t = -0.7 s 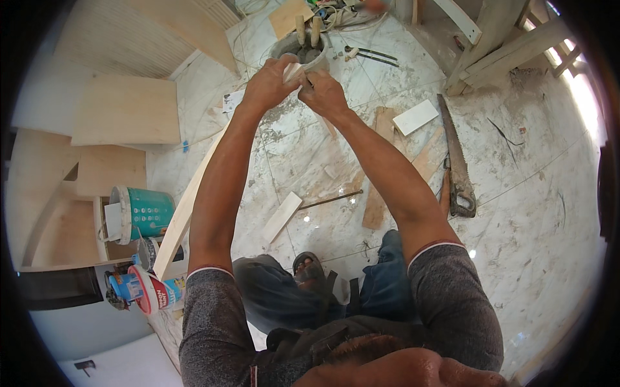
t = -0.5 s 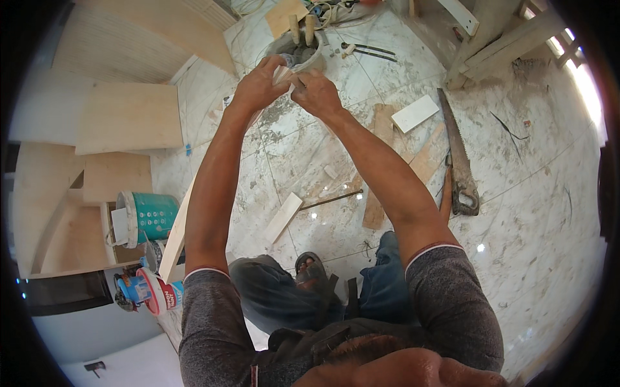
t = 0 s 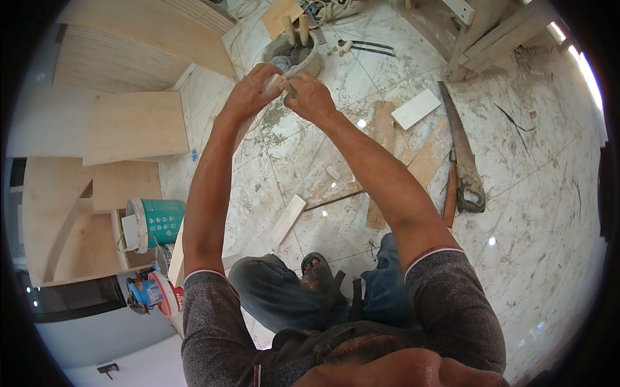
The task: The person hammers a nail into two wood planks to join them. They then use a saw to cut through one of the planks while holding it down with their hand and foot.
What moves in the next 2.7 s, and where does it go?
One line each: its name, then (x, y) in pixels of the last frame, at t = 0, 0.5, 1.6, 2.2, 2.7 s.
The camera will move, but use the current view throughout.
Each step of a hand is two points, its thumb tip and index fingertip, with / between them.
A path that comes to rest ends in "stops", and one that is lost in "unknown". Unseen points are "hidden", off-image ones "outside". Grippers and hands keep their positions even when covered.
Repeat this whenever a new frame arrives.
long pale wood plank: (178, 247) (178, 251) (259, 190) (299, 224) (228, 180)
left hand: (281, 87)/(279, 73) (282, 89)/(280, 75) (344, 58)/(339, 53) (338, 78)/(333, 63) (299, 57)/(295, 47)
right hand: (287, 97)/(288, 86) (288, 100)/(287, 89) (355, 69)/(354, 59) (325, 29)/(330, 28) (323, 43)/(320, 35)

